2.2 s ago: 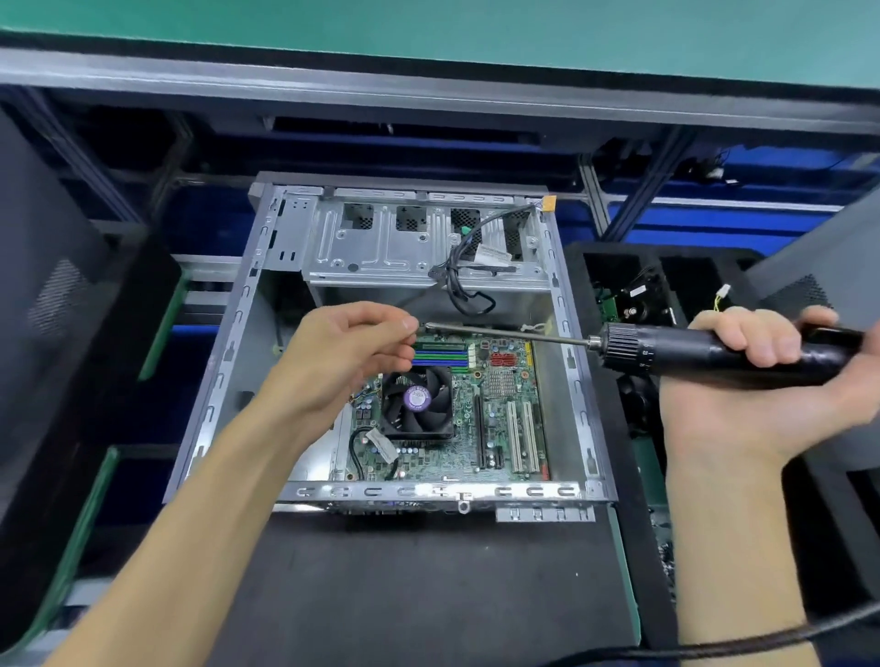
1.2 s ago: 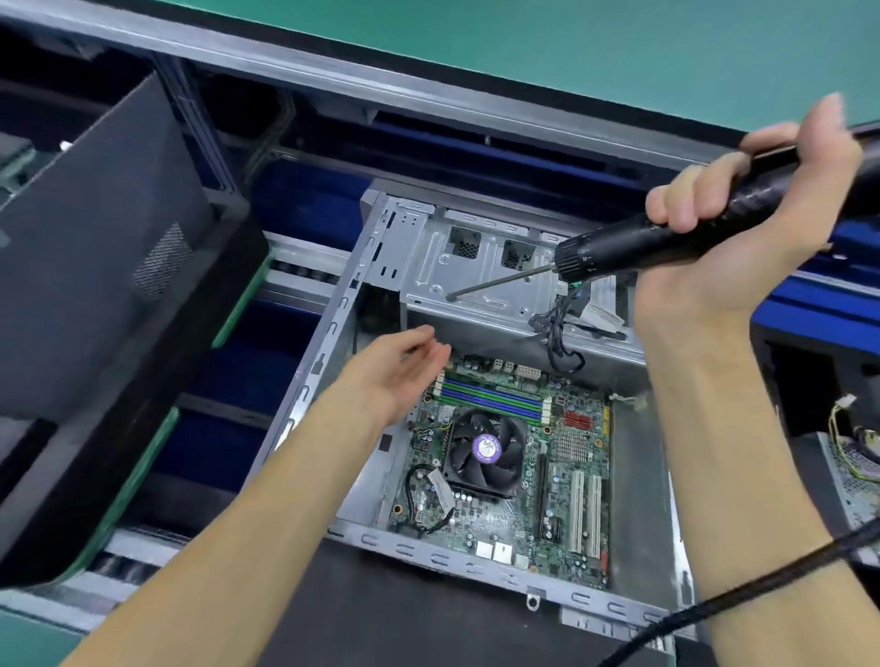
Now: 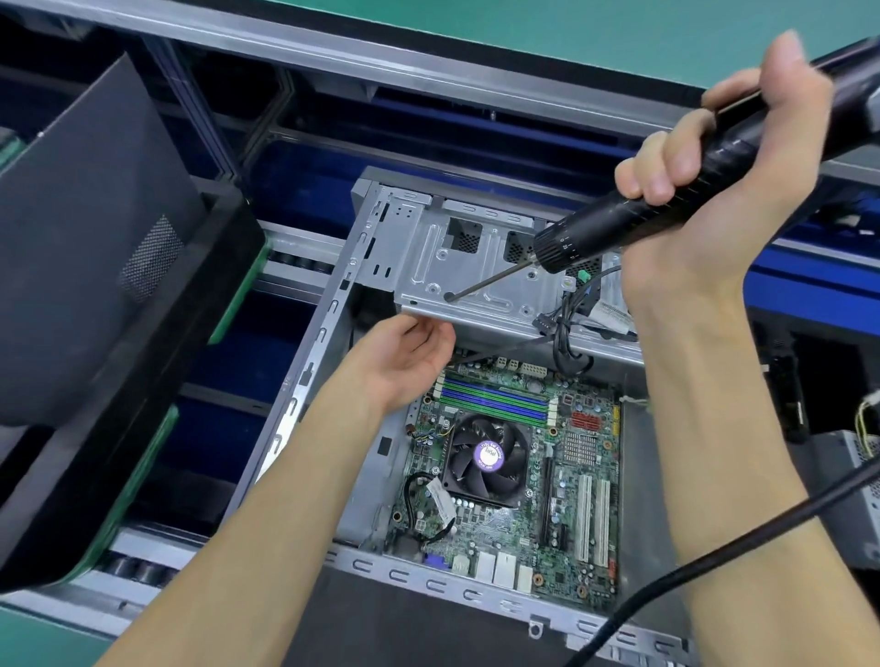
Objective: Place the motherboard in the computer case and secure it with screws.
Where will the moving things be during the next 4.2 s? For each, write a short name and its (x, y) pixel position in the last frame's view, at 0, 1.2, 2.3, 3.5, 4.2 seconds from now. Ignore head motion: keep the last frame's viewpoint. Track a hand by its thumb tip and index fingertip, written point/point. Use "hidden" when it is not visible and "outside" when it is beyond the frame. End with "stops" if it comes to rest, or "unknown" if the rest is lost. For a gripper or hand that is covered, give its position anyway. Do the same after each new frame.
black corded electric screwdriver: (681, 179) (717, 177) (545, 151) (491, 160) (475, 169)
small screw: (450, 297) (453, 295) (429, 293) hidden hidden
left hand: (439, 309)/(450, 311) (441, 302)/(451, 310) (432, 403)/(456, 354) (441, 412)/(476, 349) (444, 414)/(476, 350)
right hand: (750, 58)/(699, 116) (753, 77)/(706, 127) (480, 113)/(491, 140) (421, 141)/(436, 163) (411, 153)/(426, 179)

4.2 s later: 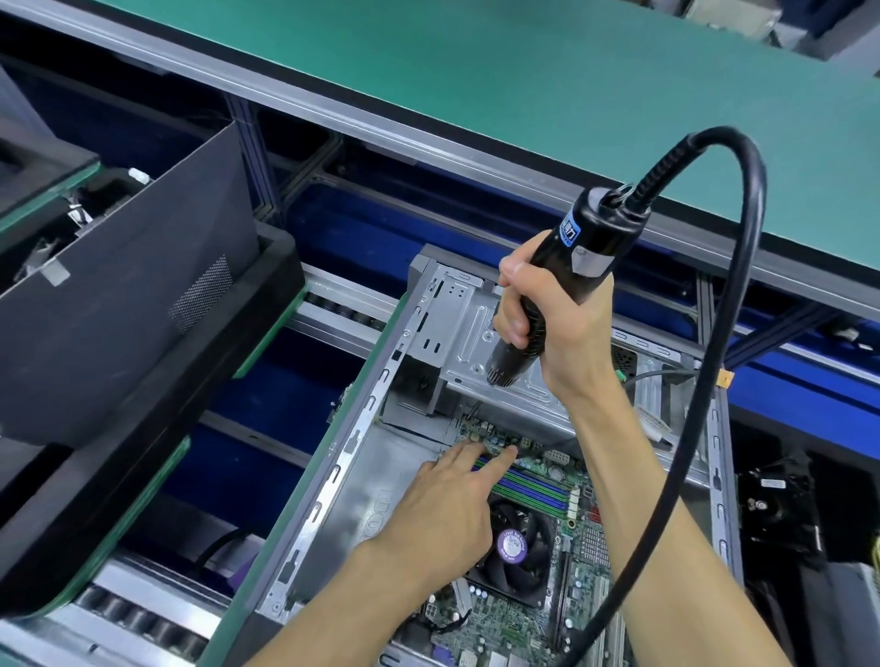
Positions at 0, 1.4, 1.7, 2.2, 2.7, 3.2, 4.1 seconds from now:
black corded electric screwdriver: (557, 286) (544, 303) (546, 304) (540, 303) (541, 303) (562, 297) outside
left hand: (471, 492)/(510, 430) (474, 490)/(510, 431) (476, 491)/(509, 433) (474, 493)/(510, 433) (473, 492)/(510, 434) (473, 491)/(507, 434) (527, 506)/(565, 487)
right hand: (500, 263)/(510, 287) (490, 287)/(496, 304) (490, 286)/(502, 310) (487, 281)/(501, 309) (486, 280)/(496, 310) (507, 267)/(501, 279) outside

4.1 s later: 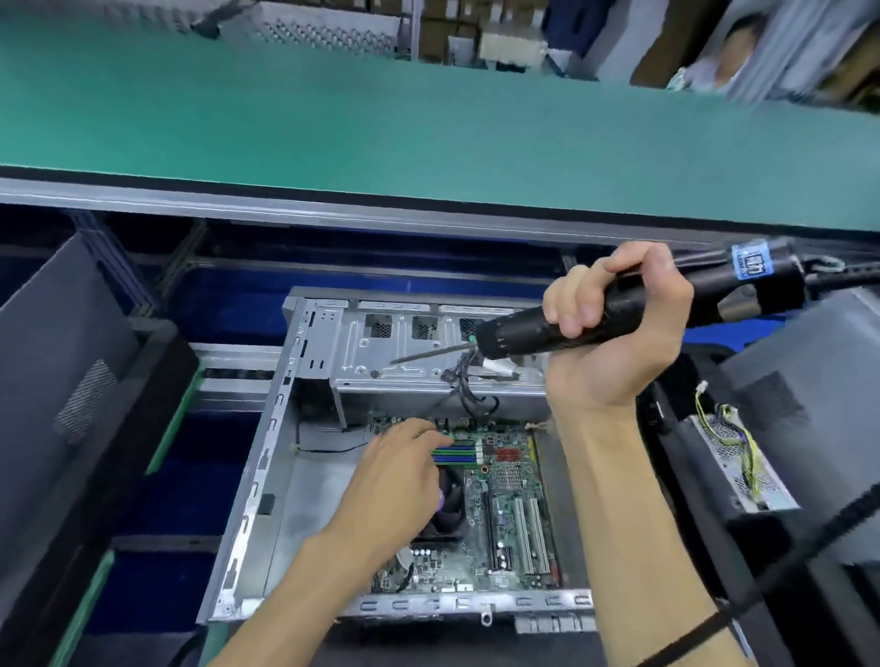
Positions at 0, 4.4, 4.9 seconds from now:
left hand: (424, 456)/(451, 432) (438, 440)/(440, 422) (425, 453)/(432, 453)

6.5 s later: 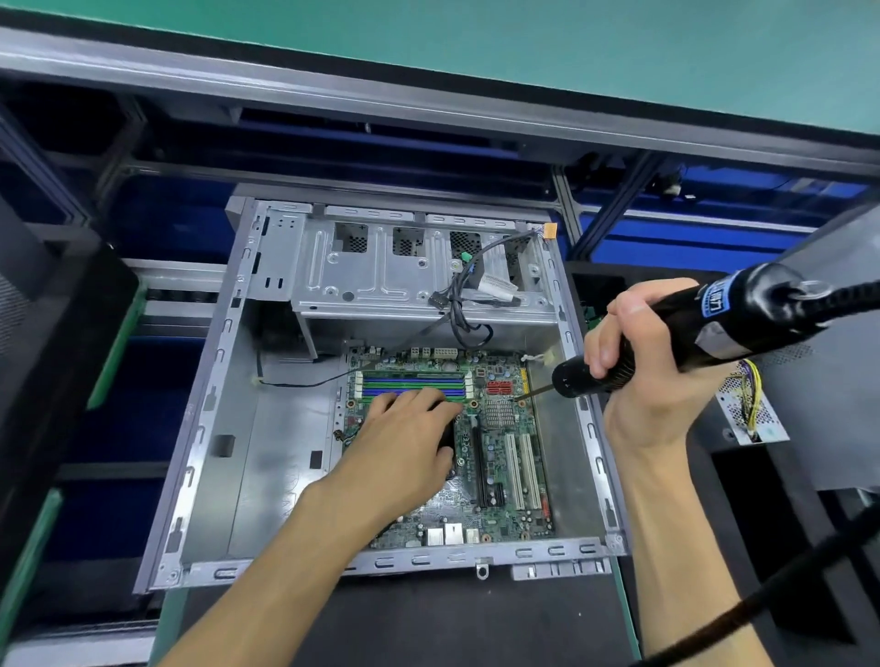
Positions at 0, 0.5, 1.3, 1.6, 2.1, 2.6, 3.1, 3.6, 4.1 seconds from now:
black corded electric screwdriver: (667, 338) (647, 333) (622, 317) (614, 309) (605, 305) (600, 301) (595, 296) (595, 300) (601, 306)
right hand: (620, 291)/(627, 308) (602, 290)/(610, 305) (569, 279)/(579, 294) (562, 272)/(572, 285) (549, 272)/(563, 286) (547, 269)/(561, 286) (542, 265)/(560, 295) (540, 285)/(553, 301) (539, 285)/(553, 303)

